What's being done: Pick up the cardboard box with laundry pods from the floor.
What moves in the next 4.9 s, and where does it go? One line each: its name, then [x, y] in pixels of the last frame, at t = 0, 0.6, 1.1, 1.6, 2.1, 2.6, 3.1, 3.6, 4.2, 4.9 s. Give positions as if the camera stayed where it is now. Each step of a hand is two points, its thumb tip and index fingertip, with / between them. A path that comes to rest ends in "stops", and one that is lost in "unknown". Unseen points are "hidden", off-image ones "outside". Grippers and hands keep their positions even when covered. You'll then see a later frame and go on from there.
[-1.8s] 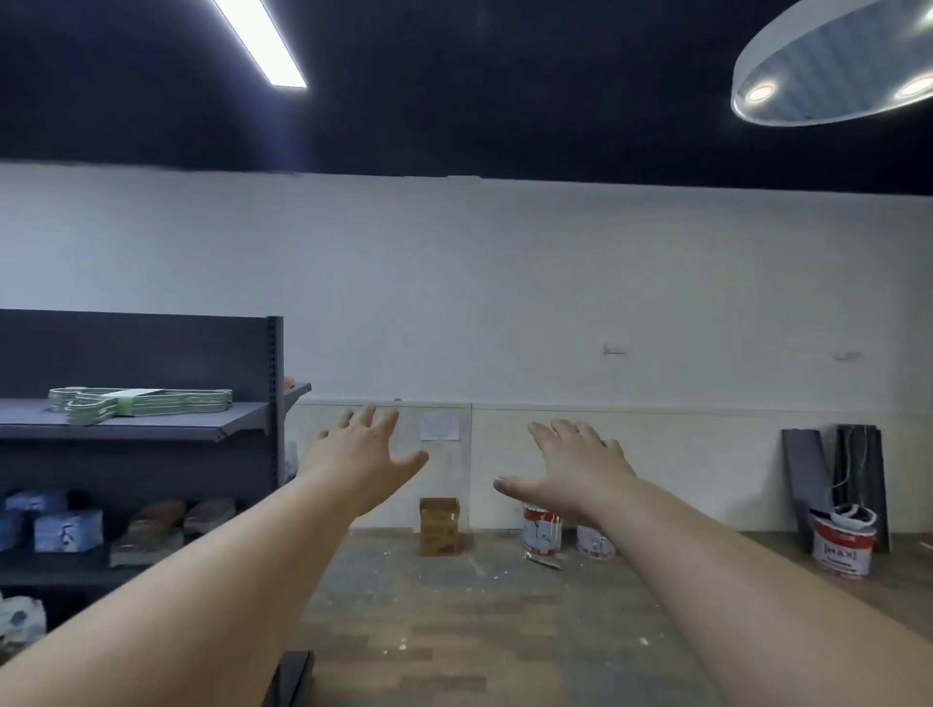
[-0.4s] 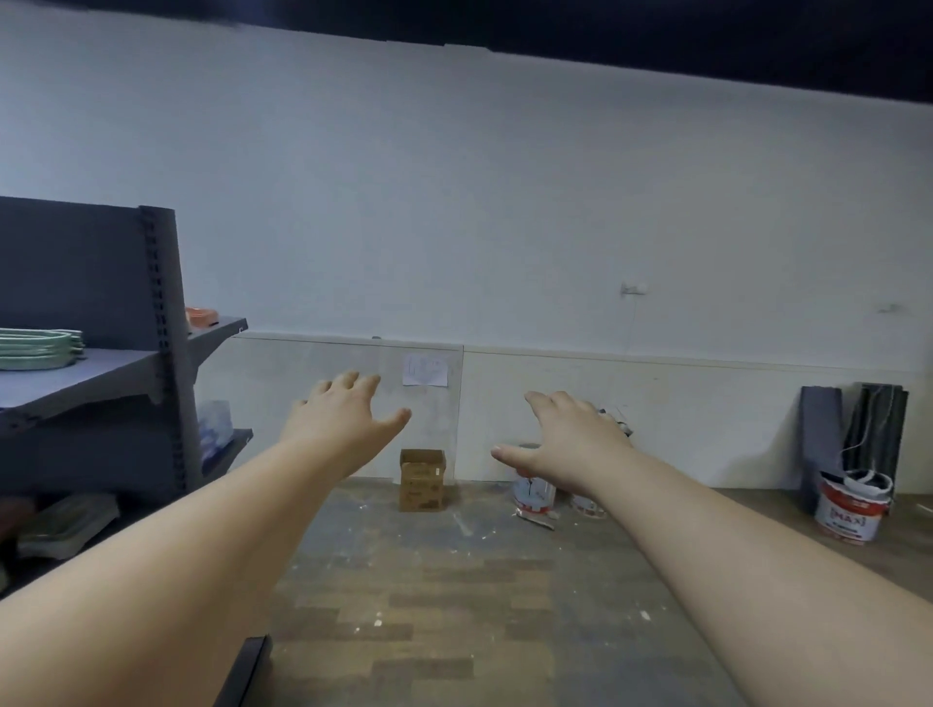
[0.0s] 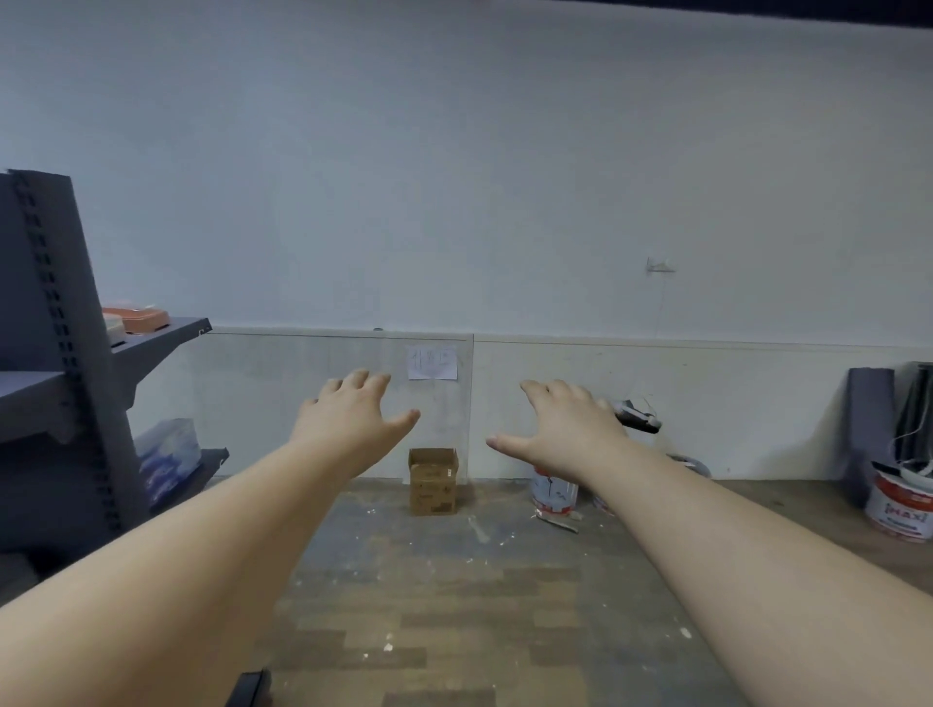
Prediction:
open brown cardboard box: [433, 481] [433, 481] [433, 481] [433, 481] [433, 481] [433, 481] [433, 481] [433, 481] [434, 483] [435, 458]
white and gold laundry pod pouch: hidden hidden hidden hidden [426, 478] [426, 478] [426, 478] [426, 478] [425, 478] [426, 454]
left hand: [416, 404]/[387, 368] [461, 337]/[439, 316] [425, 320]/[410, 307] [436, 318]/[423, 308] [439, 333]/[426, 328] [415, 359]/[404, 360] [420, 388]/[411, 393] [417, 439]/[407, 443] [411, 465]/[411, 466] [411, 441]/[413, 439]
right hand: [487, 436]/[524, 389] [488, 356]/[505, 326] [449, 332]/[464, 315] [456, 325]/[468, 313] [457, 335]/[467, 328] [441, 358]/[453, 359] [440, 389]/[451, 393] [446, 444]/[459, 449] [454, 464]/[454, 465] [455, 441]/[456, 442]

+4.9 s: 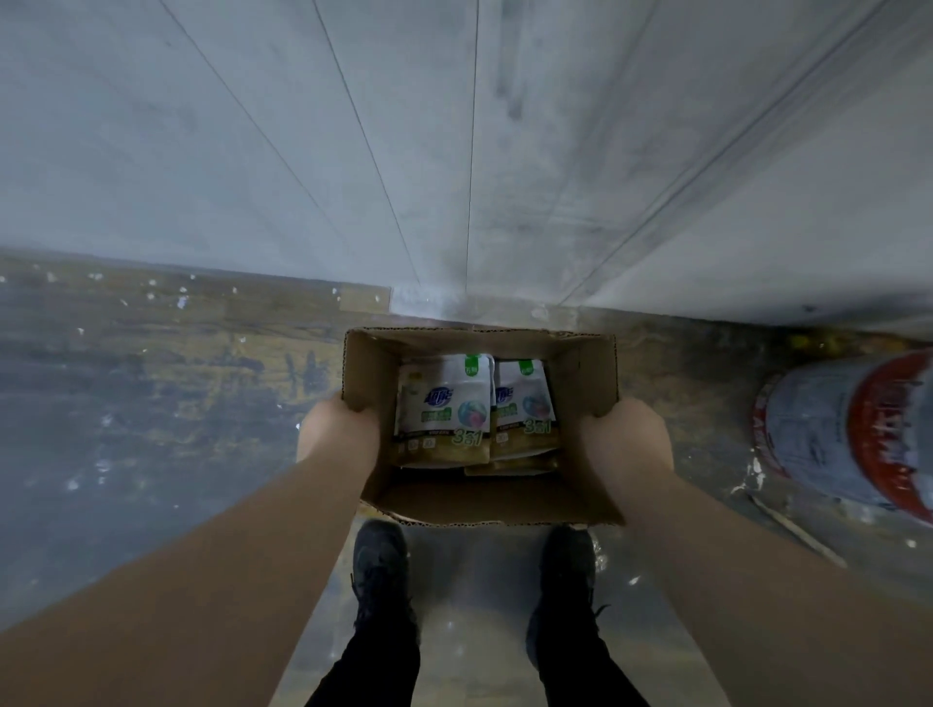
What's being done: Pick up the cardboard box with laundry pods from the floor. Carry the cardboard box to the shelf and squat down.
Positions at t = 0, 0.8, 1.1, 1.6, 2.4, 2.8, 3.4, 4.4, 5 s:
open brown cardboard box: [483, 426] [498, 212] hidden hidden hidden hidden hidden hidden hidden
white and gold laundry pod pouch: [445, 408] [247, 260] hidden hidden hidden hidden hidden hidden hidden

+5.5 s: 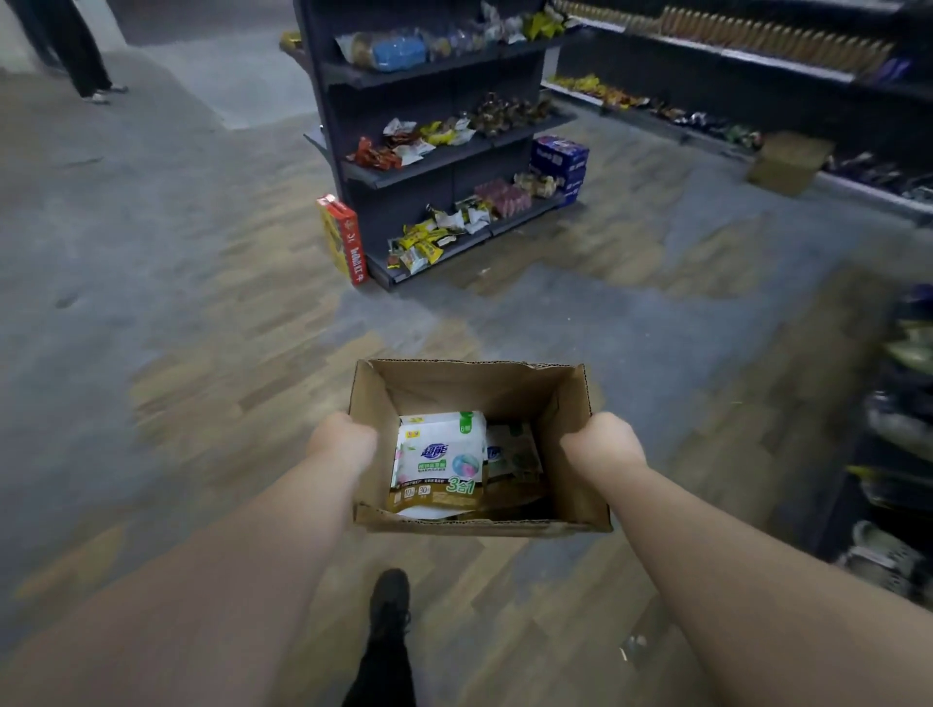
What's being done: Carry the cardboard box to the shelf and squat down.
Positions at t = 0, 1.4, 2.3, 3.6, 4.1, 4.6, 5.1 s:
open brown cardboard box: [475, 446] [839, 325] [915, 349] [871, 477] [821, 523] [773, 554] [762, 557]
white and gold laundry pod pouch: [439, 462] [792, 336] [877, 384] [850, 482] [805, 521] [764, 550] [752, 551]
left hand: [369, 437]/[361, 437] [764, 303]/[761, 302] [912, 364]/[908, 370] [857, 460]/[845, 459] [820, 498]/[814, 498] [780, 528]/[775, 530] [772, 532]/[768, 532]
right hand: [578, 444]/[583, 450] [897, 408]/[893, 405] [880, 451]/[870, 449] [836, 543]/[829, 530] [793, 580]/[778, 580] [741, 601]/[736, 599] [737, 605]/[729, 600]

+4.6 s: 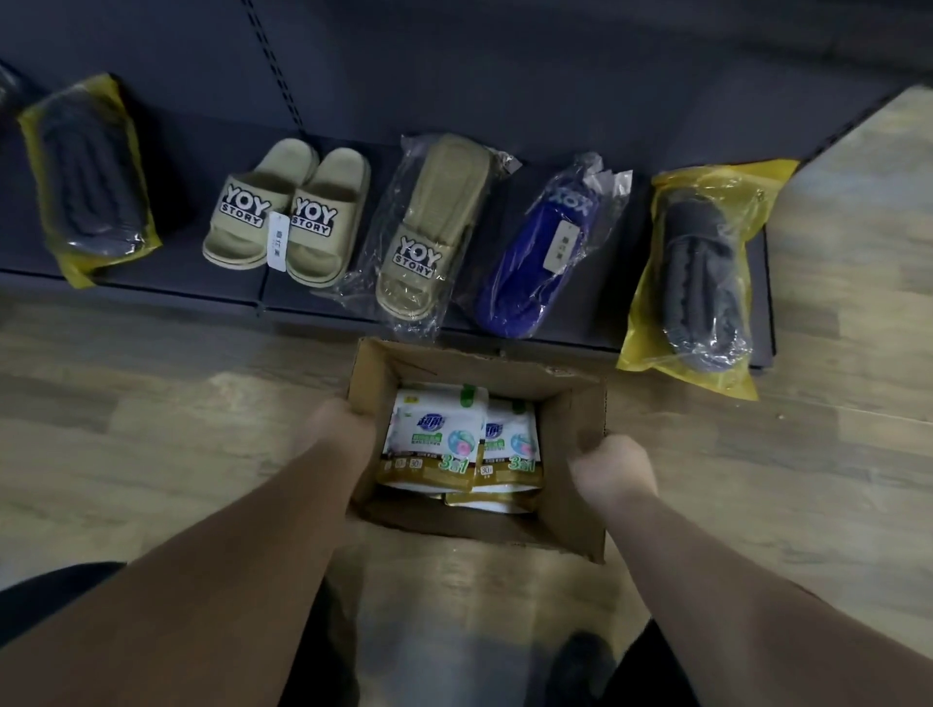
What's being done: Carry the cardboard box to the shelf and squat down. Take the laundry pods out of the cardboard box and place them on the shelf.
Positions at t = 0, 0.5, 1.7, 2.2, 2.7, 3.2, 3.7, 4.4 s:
white and gold laundry pod pouch: [433, 437] [435, 445] [444, 445] [443, 446] [459, 452] [480, 415] [510, 167] outside
left hand: [358, 418]/[360, 419] [364, 420]/[362, 422] [434, 449]/[421, 436] [438, 447]/[418, 438] [441, 431]/[420, 428] [455, 397]/[442, 376] [486, 104]/[448, 34] outside
right hand: [577, 457]/[583, 467] [567, 450]/[569, 465] [463, 450]/[478, 446] [457, 439]/[475, 451] [464, 462]/[467, 455] [491, 417]/[488, 402] [546, 167]/[542, 117] outside

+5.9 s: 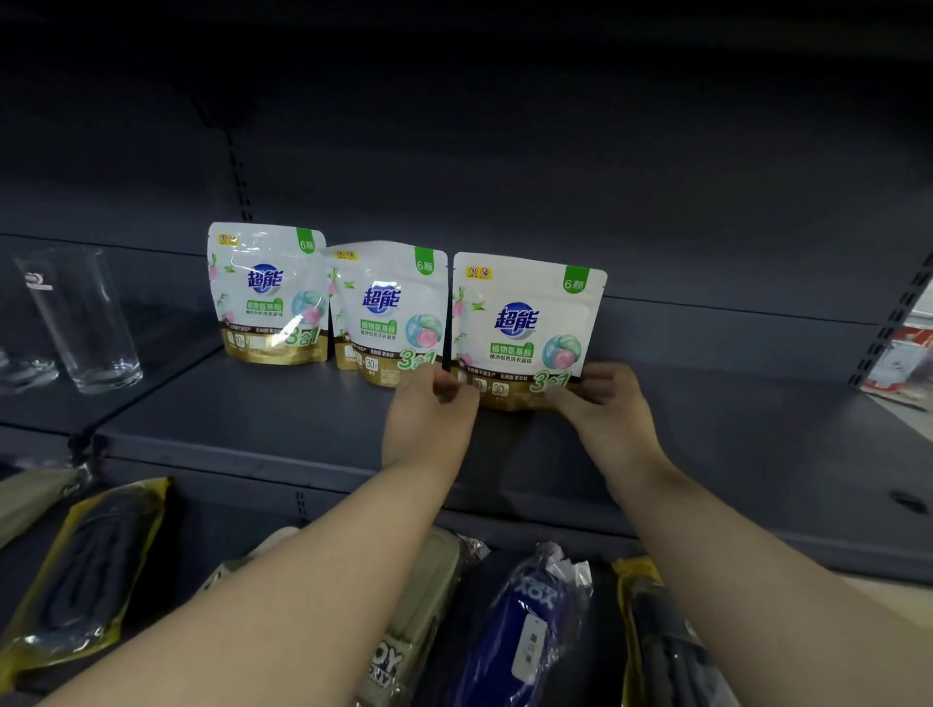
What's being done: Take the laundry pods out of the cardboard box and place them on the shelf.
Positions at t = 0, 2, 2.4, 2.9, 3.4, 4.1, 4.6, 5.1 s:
white and gold laundry pod pouch: hidden outside outside [513, 577] [664, 342] [688, 357] stops
left hand: [465, 388]/[462, 386] outside outside [457, 532]/[462, 500] [610, 309]/[604, 296] [605, 388]/[598, 378] [601, 388]/[592, 375] [591, 393]/[583, 387]
right hand: [546, 388]/[579, 371] outside outside [533, 593]/[529, 547] [677, 374]/[669, 348] [699, 406]/[700, 374] [693, 406]/[707, 386] [718, 379]/[749, 376]

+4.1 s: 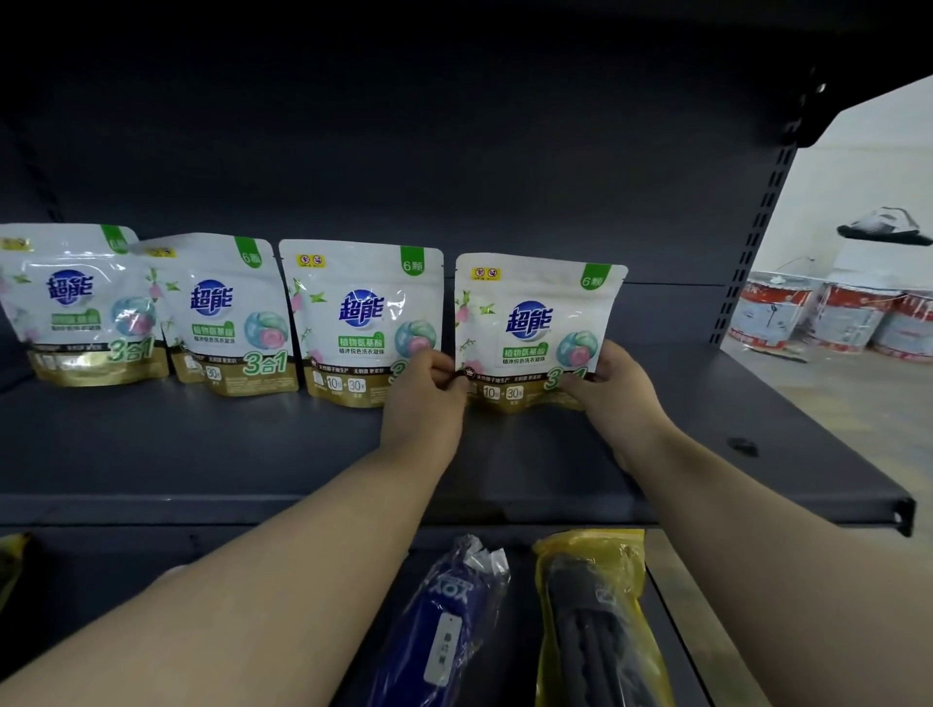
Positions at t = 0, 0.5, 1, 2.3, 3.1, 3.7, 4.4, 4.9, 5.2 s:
white and gold laundry pod pouch: hidden hidden hidden outside outside outside outside [512, 370] [672, 336]
left hand: [463, 372]/[456, 363] [458, 372]/[449, 360] [444, 379]/[438, 374] outside outside outside outside/[268, 672] [503, 368]/[478, 341] [627, 360]/[615, 354]
right hand: [560, 380]/[561, 348] [555, 381]/[566, 359] [567, 351]/[600, 345] outside outside outside [305, 703]/[325, 642] [560, 422]/[551, 387] [704, 378]/[696, 355]

